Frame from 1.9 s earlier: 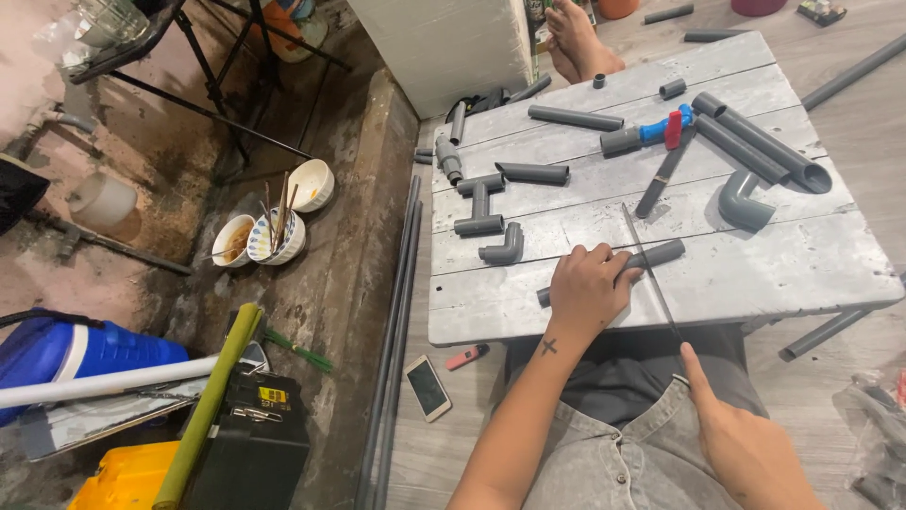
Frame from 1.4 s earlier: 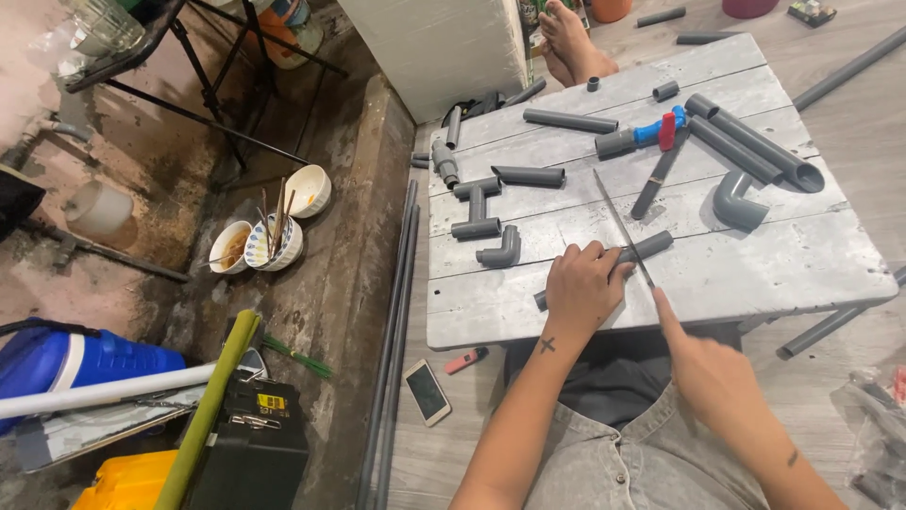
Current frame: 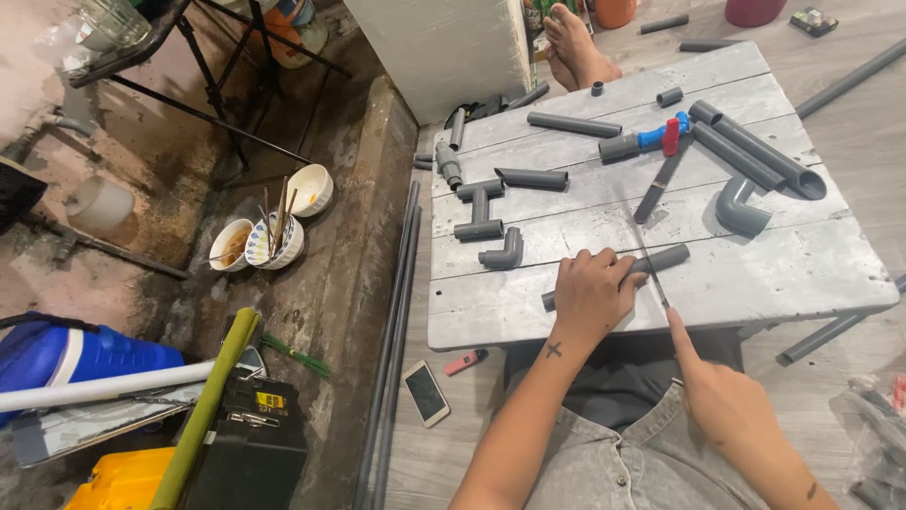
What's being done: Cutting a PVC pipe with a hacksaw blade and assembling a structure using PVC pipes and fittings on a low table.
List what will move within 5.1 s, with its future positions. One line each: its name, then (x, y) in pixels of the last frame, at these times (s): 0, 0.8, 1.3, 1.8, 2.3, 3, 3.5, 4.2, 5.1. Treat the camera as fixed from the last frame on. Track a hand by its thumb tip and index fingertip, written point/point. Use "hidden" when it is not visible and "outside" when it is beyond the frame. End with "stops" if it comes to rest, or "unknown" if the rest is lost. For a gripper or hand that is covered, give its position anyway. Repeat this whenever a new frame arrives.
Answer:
hacksaw blade with black taped handle: (648, 261) (638, 247) (639, 242) (645, 261) (645, 244) stops
medium grey PVC pipe: (631, 269) (629, 266) (557, 300) (619, 272) (610, 265) (610, 235) (595, 236) stops
flat dark metal file: (661, 181) (661, 181) (661, 181) (661, 181) (661, 181) (661, 181) (661, 181) (654, 186) (643, 297)
left hand: (639, 273)/(629, 263) (635, 271)/(625, 261) (647, 277)/(636, 267) (636, 270)/(626, 255) (619, 266)/(612, 252) (614, 276)/(633, 265) (626, 249)/(642, 228) (611, 218)/(623, 210) (610, 301)/(609, 299)
right hand: (690, 386)/(677, 307) (693, 373)/(676, 301) (696, 367)/(679, 299) (695, 363)/(684, 306) (699, 290)/(700, 254) (697, 253)/(687, 221) (700, 251)/(691, 220) (708, 254)/(697, 226) (717, 272)/(707, 245)

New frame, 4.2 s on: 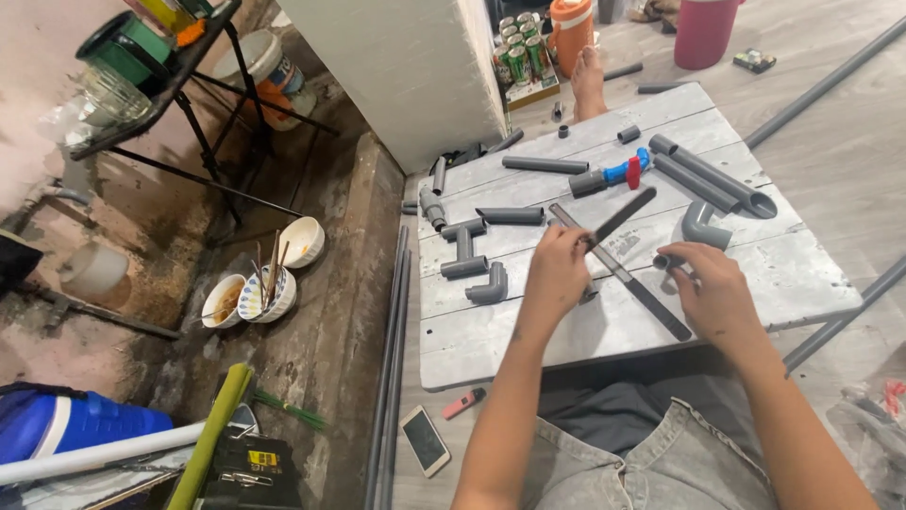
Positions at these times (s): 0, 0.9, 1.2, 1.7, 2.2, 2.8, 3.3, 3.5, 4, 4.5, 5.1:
short grey PVC pipe piece: (668, 262) (656, 275) (655, 277) (658, 273) (664, 273) (669, 296) (621, 303) (622, 303) (630, 305) (633, 306) (646, 296)
flat dark metal file: (617, 220) (618, 323) (618, 322) (617, 321) (617, 320) (617, 321) (603, 325) (604, 325) (606, 326) (606, 326) (614, 321)
left hand: (582, 251)/(593, 242) (589, 329)/(588, 327) (591, 330)/(581, 331) (578, 327)/(581, 318) (580, 328)/(581, 318) (593, 338)/(590, 329) stops
right hand: (676, 279)/(662, 253) (687, 295)/(673, 271) (670, 292)/(676, 280) (669, 290)/(670, 253) (669, 288)/(687, 253) (670, 299)/(676, 280) (620, 309)/(634, 303) (617, 310)/(632, 305) (621, 308)/(633, 303) (625, 306)/(637, 301) (636, 298)/(654, 295)

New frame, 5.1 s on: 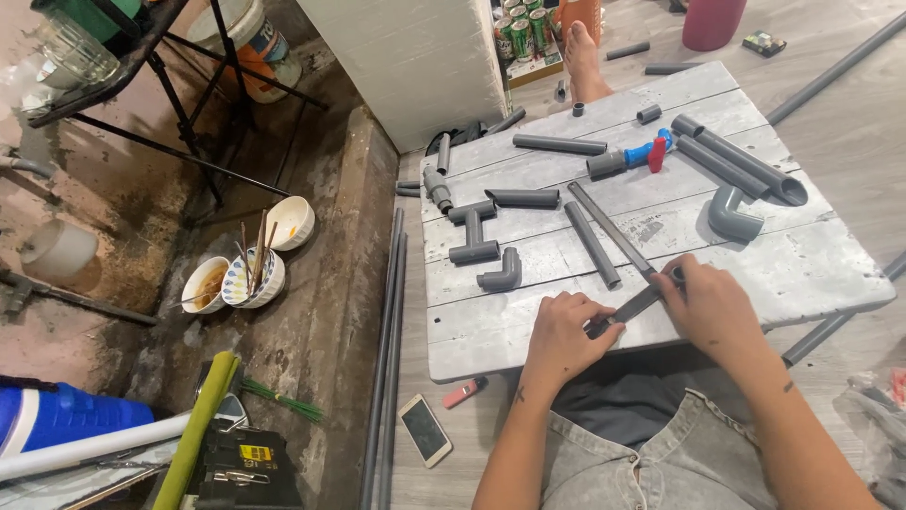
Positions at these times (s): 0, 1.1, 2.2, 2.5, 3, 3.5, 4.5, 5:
short grey PVC pipe piece: (677, 276) (667, 303) (667, 314) (668, 307) (667, 298) (672, 301) (660, 310) (646, 309)
flat dark metal file: (637, 303) (629, 306) (625, 308) (629, 305) (629, 305) (631, 304) (625, 308) (606, 316)
left hand: (618, 326)/(611, 316) (618, 326)/(609, 316) (618, 326)/(608, 315) (617, 326)/(608, 316) (617, 325)/(608, 317) (617, 326)/(607, 316) (616, 327)/(607, 316) (628, 327)/(623, 295)
right hand: (654, 280)/(672, 276) (650, 310)/(644, 289) (654, 322)/(636, 299) (660, 314)/(645, 293) (653, 302)/(648, 277) (656, 309)/(646, 284) (646, 321)/(635, 297) (646, 330)/(631, 296)

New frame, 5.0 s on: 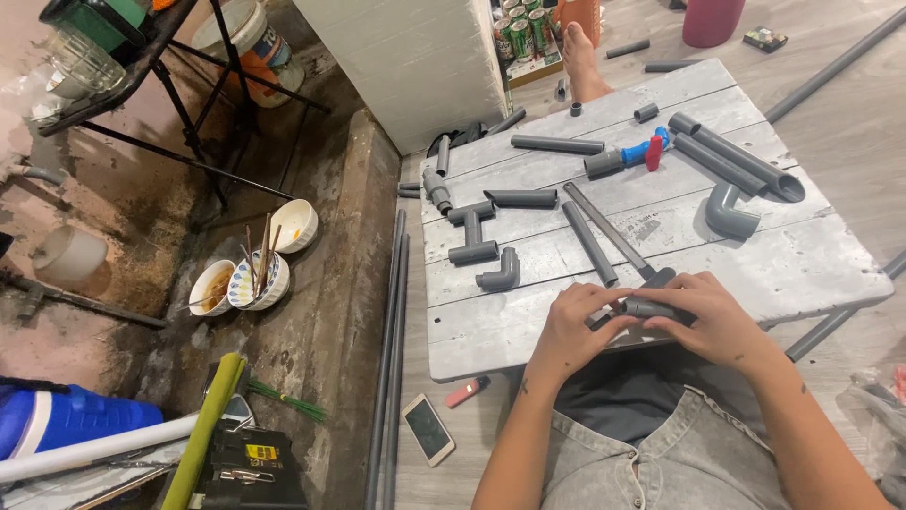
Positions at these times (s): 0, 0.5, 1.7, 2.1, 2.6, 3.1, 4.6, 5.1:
short grey PVC pipe piece: (650, 307) (608, 281) (585, 297) (585, 300) (600, 303) (594, 296) (577, 295) (580, 295)
flat dark metal file: (609, 315) (630, 303) (639, 291) (639, 295) (634, 295) (649, 277) (635, 296) (632, 295)
left hand: (632, 326)/(627, 293) (605, 305)/(594, 289) (607, 300)/(611, 277) (606, 300)/(613, 283) (615, 306)/(622, 291) (607, 299)/(617, 284) (601, 301)/(605, 285) (602, 301)/(608, 283)
right hand: (650, 328)/(636, 293) (646, 310)/(642, 281) (670, 309)/(645, 286) (667, 317)/(640, 293) (666, 320)/(637, 295) (684, 292)/(659, 283) (668, 317)/(642, 296) (662, 319)/(638, 298)

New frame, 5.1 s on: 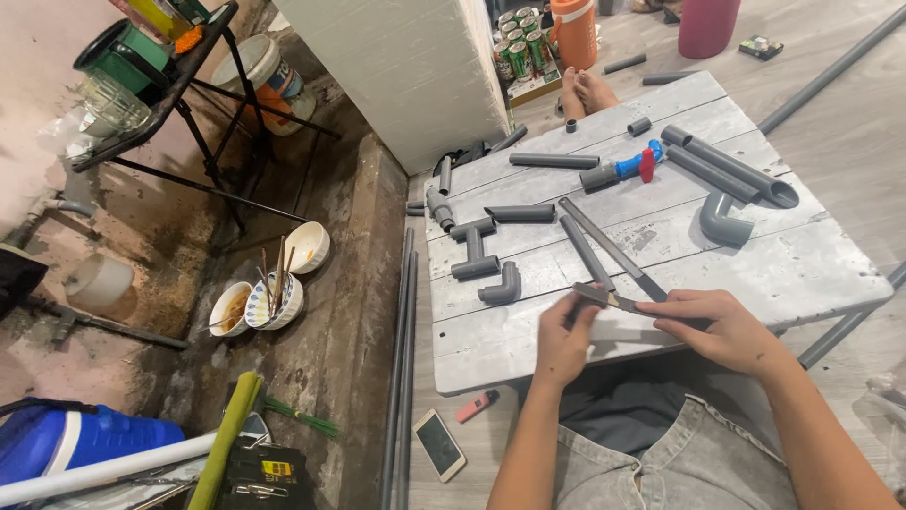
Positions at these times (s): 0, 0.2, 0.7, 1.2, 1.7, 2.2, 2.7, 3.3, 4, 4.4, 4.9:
short grey PVC pipe piece: (579, 307) (601, 321) (598, 312) (599, 304) (608, 309) (584, 297) (589, 302) (601, 307) (599, 298) (582, 300) (596, 304)
flat dark metal file: (631, 306) (630, 308) (688, 260) (724, 293) (684, 298) (630, 293) (633, 296) (632, 299) (644, 280) (627, 295) (626, 297)
left hand: (601, 313)/(606, 294) (613, 323)/(618, 312) (614, 318)/(619, 298) (618, 309)/(623, 289) (626, 314)/(625, 291) (600, 298)/(591, 271) (604, 299)/(611, 282) (615, 310)/(627, 292) (608, 297)/(619, 287) (597, 294)/(605, 279) (611, 301)/(619, 288)
right hand: (663, 328)/(637, 309) (661, 329)/(635, 309) (704, 286)/(690, 264) (690, 299)/(697, 286) (685, 314)/(680, 298) (679, 316)/(661, 298) (677, 322)/(636, 298) (675, 327)/(636, 301) (682, 306)/(646, 280) (674, 323)/(634, 299) (672, 326)/(631, 303)

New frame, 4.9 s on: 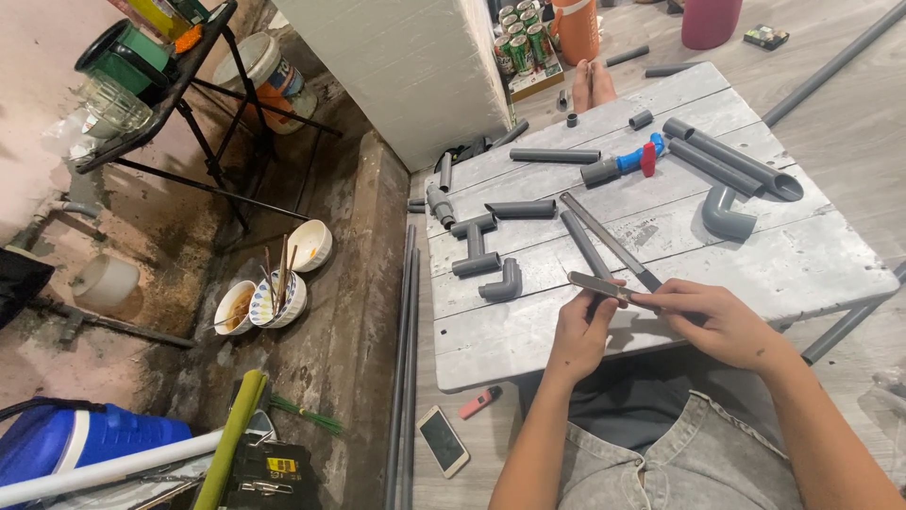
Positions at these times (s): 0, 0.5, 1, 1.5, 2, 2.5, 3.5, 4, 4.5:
short grey PVC pipe piece: (597, 302) (587, 302) (605, 306) (608, 302) (591, 303) (615, 316) (604, 306) (603, 309) (590, 306)
left hand: (612, 299)/(620, 286) (607, 300)/(618, 287) (622, 306)/(628, 308) (621, 312)/(628, 291) (617, 308)/(619, 290) (633, 316)/(634, 319) (622, 315)/(617, 297) (623, 313)/(623, 309) (618, 308)/(618, 291)
right hand: (673, 323)/(633, 300) (671, 324)/(632, 302) (673, 324)/(633, 302) (682, 307)/(649, 287) (676, 322)/(639, 300) (673, 322)/(635, 302) (687, 306)/(649, 285) (675, 325)/(636, 300) (677, 325)/(637, 302)

